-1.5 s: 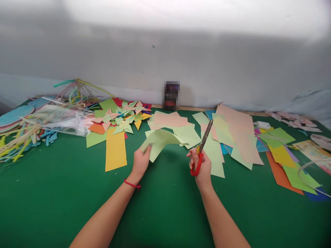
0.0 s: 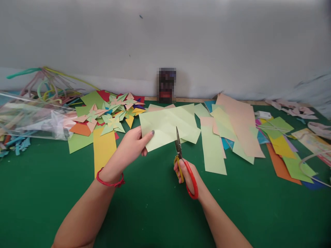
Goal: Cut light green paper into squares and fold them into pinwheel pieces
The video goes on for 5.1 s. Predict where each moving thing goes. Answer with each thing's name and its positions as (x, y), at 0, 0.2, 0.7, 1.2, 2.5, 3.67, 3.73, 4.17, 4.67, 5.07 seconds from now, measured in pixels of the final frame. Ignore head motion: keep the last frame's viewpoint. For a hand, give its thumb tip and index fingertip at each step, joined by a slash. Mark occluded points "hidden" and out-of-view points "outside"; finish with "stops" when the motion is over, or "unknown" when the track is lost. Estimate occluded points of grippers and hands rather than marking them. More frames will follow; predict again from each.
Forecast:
light green paper sheet: (168, 126) (170, 127) (168, 129) (169, 129) (169, 128) (170, 129) (169, 129) (168, 129) (171, 128) (174, 134)
left hand: (155, 133)/(150, 140) (157, 135)/(152, 141) (154, 136)/(146, 144) (154, 136)/(143, 144) (153, 135)/(139, 145) (153, 136)/(140, 146) (153, 136)/(140, 146) (151, 136)/(143, 146) (150, 133)/(144, 146) (155, 142)/(147, 154)
right hand: (179, 159)/(176, 170) (180, 158)/(177, 170) (179, 160)/(176, 172) (179, 160)/(176, 172) (180, 163)/(179, 172) (178, 163)/(183, 174) (179, 163)/(183, 175) (176, 164)/(185, 174) (178, 165)/(176, 168) (178, 162)/(173, 165)

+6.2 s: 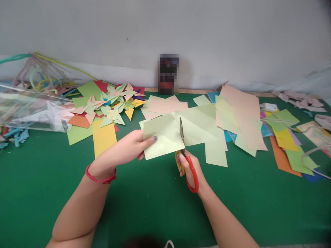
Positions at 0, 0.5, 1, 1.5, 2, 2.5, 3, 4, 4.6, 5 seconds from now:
light green paper sheet: (175, 131) (174, 132) (174, 132) (174, 132) (174, 131) (173, 129) (172, 139) stops
left hand: (158, 140)/(149, 150) (157, 139)/(149, 149) (157, 139)/(150, 148) (157, 139)/(151, 149) (157, 138)/(149, 149) (155, 132)/(145, 144) (156, 138)/(145, 148) (159, 141)/(149, 154) (158, 141)/(150, 149) (158, 140)/(150, 148)

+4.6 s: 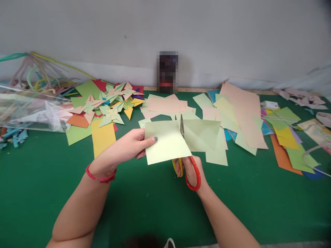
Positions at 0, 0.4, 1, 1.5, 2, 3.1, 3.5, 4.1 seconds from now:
scissors with red and yellow handles: (186, 153) (186, 153) (186, 150) (184, 148) (184, 147) (186, 151) (186, 150) (200, 137)
light green paper sheet: (173, 140) (173, 139) (163, 140) (162, 141) (162, 142) (164, 146) stops
left hand: (157, 141)/(149, 149) (157, 140)/(149, 148) (156, 140)/(148, 146) (153, 138)/(143, 147) (153, 140)/(142, 148) (156, 143)/(143, 149) (156, 145)/(144, 152) (160, 145)/(157, 149)
right hand: (180, 153)/(176, 164) (180, 154)/(178, 164) (180, 153)/(183, 165) (176, 156)/(177, 163) (176, 156)/(175, 159) (181, 155)/(180, 164) (181, 154)/(183, 164) (198, 143)/(203, 140)

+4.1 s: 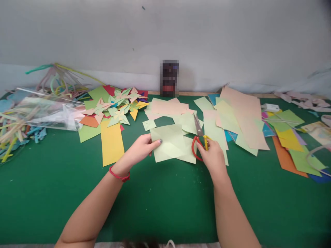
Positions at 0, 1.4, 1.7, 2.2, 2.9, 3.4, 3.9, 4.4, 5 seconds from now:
scissors with red and yellow handles: (200, 136) (211, 139) stops
light green paper sheet: (168, 143) (173, 149) (174, 148) (164, 143) (168, 147) (169, 150) (170, 150) (169, 151) (168, 147)
light green paper offcut: (188, 149) (188, 149) (188, 149) (188, 149) (193, 143) stops
left hand: (162, 141)/(159, 145) (158, 145)/(158, 137) (169, 159)/(177, 147) (159, 152)/(167, 141) (164, 161)/(166, 153) (161, 156)/(161, 158) (167, 153)/(165, 143) (167, 150)/(164, 147) (163, 145)/(163, 144)
right hand: (199, 143)/(203, 140) (178, 147)/(177, 147) (178, 147)/(175, 146) (185, 147)/(182, 140) (177, 156)/(173, 157) (178, 153)/(178, 157) (177, 148)/(180, 151) (178, 146)/(180, 150) (179, 149)/(181, 147)

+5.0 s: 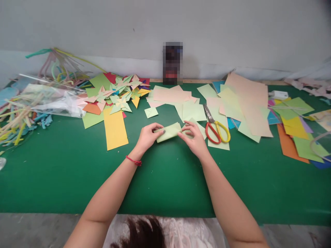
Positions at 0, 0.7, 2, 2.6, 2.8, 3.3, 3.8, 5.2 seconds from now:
light green paper sheet: (169, 132) (174, 127) (174, 139) (174, 134) (172, 134) (174, 134) (171, 130) (172, 130)
left hand: (164, 131)/(164, 130) (162, 129)/(166, 124) (173, 134)/(173, 131) (172, 137)/(171, 131) (170, 135)/(169, 132) (162, 128)/(163, 127) (165, 129)/(164, 135) (169, 134)/(168, 133)
right hand: (180, 134)/(182, 133) (182, 135)/(178, 133) (176, 139)/(176, 134) (174, 139)/(172, 132) (173, 140)/(170, 132) (173, 139)/(172, 133) (173, 140)/(175, 140) (187, 129)/(184, 132)

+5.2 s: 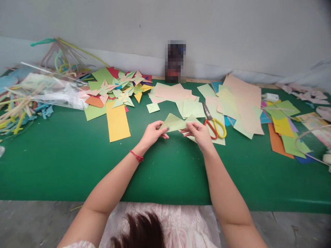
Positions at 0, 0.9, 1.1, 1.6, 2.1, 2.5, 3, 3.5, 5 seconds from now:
light green paper sheet: (173, 124) (181, 132) (180, 131) (181, 134) (182, 135) (182, 135) (182, 133) (188, 128) (178, 132)
left hand: (170, 127)/(169, 127) (173, 131)/(171, 131) (172, 130)/(170, 131) (174, 132)/(171, 133) (174, 133)/(172, 134) (175, 133)/(171, 135) (172, 129)/(168, 131) (160, 117)/(162, 120) (175, 129)/(174, 127)
right hand: (188, 123)/(184, 126) (183, 129)/(182, 130) (182, 128)/(182, 130) (183, 127)/(182, 126) (184, 127)/(182, 126) (184, 127)/(182, 126) (186, 124)/(183, 125) (195, 120)/(193, 120) (185, 124)/(183, 124)

